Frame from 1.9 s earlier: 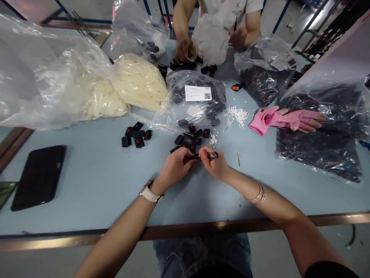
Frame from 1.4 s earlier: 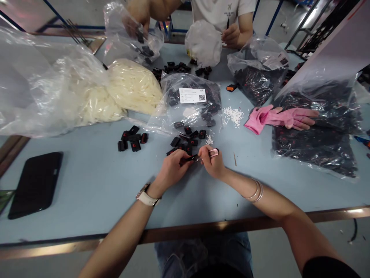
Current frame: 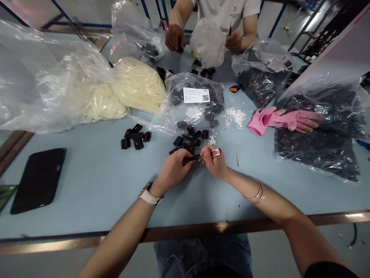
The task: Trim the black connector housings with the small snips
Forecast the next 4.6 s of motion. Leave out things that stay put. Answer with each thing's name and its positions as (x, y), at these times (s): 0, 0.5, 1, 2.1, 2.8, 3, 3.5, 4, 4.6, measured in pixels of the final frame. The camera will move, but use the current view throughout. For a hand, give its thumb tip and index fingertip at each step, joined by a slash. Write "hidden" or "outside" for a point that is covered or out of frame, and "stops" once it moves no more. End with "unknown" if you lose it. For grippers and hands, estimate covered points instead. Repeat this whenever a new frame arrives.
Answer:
small metal snips: (211, 154) (214, 149) (214, 150) (222, 135) (218, 140) (218, 141) (221, 137) (212, 144) (207, 150)
black connector housing: (191, 158) (146, 138) (144, 125) stops
black connector housing: (174, 151) (174, 151) (174, 151) (195, 162) stops
left hand: (193, 160)/(191, 160) (156, 141)/(154, 137) (166, 151)/(172, 147) (192, 160)/(192, 161) (195, 163)/(195, 161) (196, 163)/(195, 161) (196, 161)/(195, 160) (192, 158)/(193, 156) (193, 159)/(194, 159)
right hand: (205, 147)/(202, 156) (214, 138)/(209, 150) (213, 139)/(208, 151) (218, 139)/(219, 142) (213, 143)/(216, 145) (215, 142)/(217, 146) (217, 141)/(217, 144) (200, 151)/(201, 154) (195, 157)/(196, 160)

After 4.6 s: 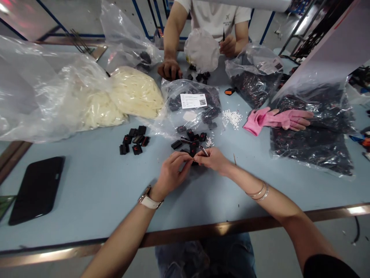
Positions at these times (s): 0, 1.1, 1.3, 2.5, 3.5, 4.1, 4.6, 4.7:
small metal snips: (205, 152) (206, 153) (203, 158) stops
left hand: (191, 161)/(192, 161) (193, 166)/(194, 163) (192, 164)/(194, 163) (192, 163)/(193, 164) (189, 162)/(195, 159) (189, 164)/(196, 153) (193, 164)/(196, 160) (193, 164)/(196, 162)
right hand: (193, 159)/(194, 162) (204, 158)/(203, 159) (204, 162)/(206, 164) (201, 162)/(201, 164) stops

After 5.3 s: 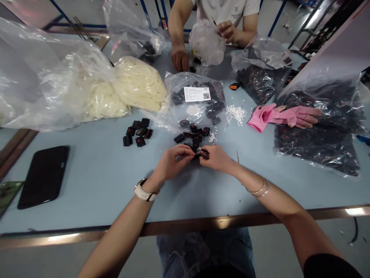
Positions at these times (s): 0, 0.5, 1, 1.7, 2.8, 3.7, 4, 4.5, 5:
small metal snips: (203, 154) (203, 153) (203, 153) (206, 148) (204, 152) (211, 148) (215, 150) (213, 152) (211, 152)
right hand: (202, 158)/(203, 159) (202, 158)/(204, 159) (202, 158)/(203, 159) (202, 154)/(200, 154) (201, 155)/(195, 149) (202, 146)/(197, 142) (212, 143)/(203, 153) (207, 147)/(202, 154) (205, 147)/(202, 155)

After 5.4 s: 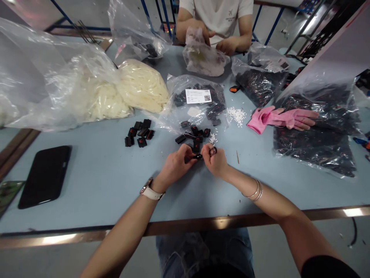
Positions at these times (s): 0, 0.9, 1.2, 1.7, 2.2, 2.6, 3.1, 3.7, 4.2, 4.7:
small metal snips: (209, 153) (211, 155) (207, 157) (210, 155) (216, 150) (217, 150) (232, 132) (221, 136) (215, 141) (214, 141)
black connector housing: (194, 157) (194, 157) (194, 157) (196, 156) (159, 139) (157, 142) (154, 146) stops
black connector housing: (186, 146) (186, 146) (186, 146) (186, 146) (186, 146) (182, 146) (190, 153) (196, 157) stops
left hand: (195, 159)/(190, 155) (195, 159)/(190, 156) (194, 159)/(190, 156) (195, 159)/(190, 156) (159, 142)/(160, 139) (179, 147)/(176, 145) (189, 155)/(190, 153) (196, 160)/(197, 157) stops
right hand: (203, 147)/(202, 155) (204, 149)/(202, 157) (200, 153)/(200, 160) (204, 151)/(202, 158) (213, 141)/(208, 152) (214, 141)/(209, 152) (232, 121)/(224, 132) (218, 142)/(218, 143) (213, 144)/(215, 145) (207, 148)/(207, 149)

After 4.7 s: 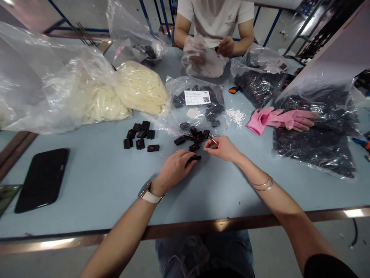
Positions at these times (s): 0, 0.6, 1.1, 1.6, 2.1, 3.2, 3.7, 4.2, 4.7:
small metal snips: (213, 142) (204, 154) (200, 159) (203, 154) (203, 153) (206, 150) (209, 146) (216, 149) (211, 155)
left hand: (196, 160)/(197, 156) (196, 159)/(193, 157) (194, 160)/(194, 159) (195, 159)/(194, 158) (195, 160)/(192, 159) (199, 162)/(197, 164) (196, 160)/(197, 162) (195, 160)/(190, 158) (195, 159)/(190, 158)
right hand: (206, 150)/(206, 151) (199, 156)/(200, 160) (201, 160)/(196, 160) (199, 155)/(193, 154) (200, 156)/(193, 151) (201, 162)/(196, 161) (200, 157)/(198, 154) (215, 140)/(205, 152) (204, 150)/(200, 157)

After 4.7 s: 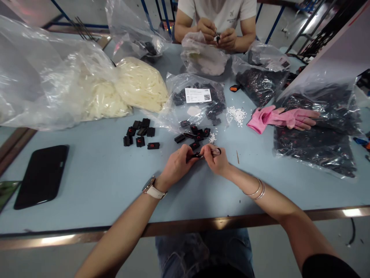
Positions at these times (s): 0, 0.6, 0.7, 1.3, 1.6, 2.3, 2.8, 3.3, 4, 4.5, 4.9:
small metal snips: (212, 153) (208, 153) (207, 153) (212, 154) (211, 154) (215, 152) (217, 146) (216, 147) (231, 133) (225, 131) (221, 134)
black connector housing: (194, 156) (193, 156) (193, 157) (194, 156) (195, 156) (197, 155) (189, 158) (147, 141) (145, 146) stops
black connector housing: (180, 138) (180, 138) (180, 138) (180, 138) (180, 138) (180, 138) (180, 138) (180, 138) (176, 151) (199, 164) (198, 160)
black connector housing: (128, 141) (128, 141) (128, 141) (128, 141) (128, 141) (128, 141) (128, 141) (120, 139) stops
left hand: (196, 158)/(190, 156) (195, 158)/(190, 156) (195, 158)/(190, 156) (196, 158)/(190, 156) (196, 159)/(190, 156) (195, 158)/(190, 156) (190, 161)/(193, 155) (157, 139)/(152, 139) (180, 152)/(182, 146) (202, 165)/(202, 165) (201, 163)/(203, 155)
right hand: (204, 148)/(200, 155) (201, 148)/(200, 156) (200, 147)/(200, 156) (205, 148)/(202, 155) (205, 148)/(202, 155) (209, 144)/(204, 153) (216, 137)/(210, 148) (215, 136)/(209, 149) (234, 122)/(225, 133) (220, 131)/(219, 132) (217, 135)/(215, 134)

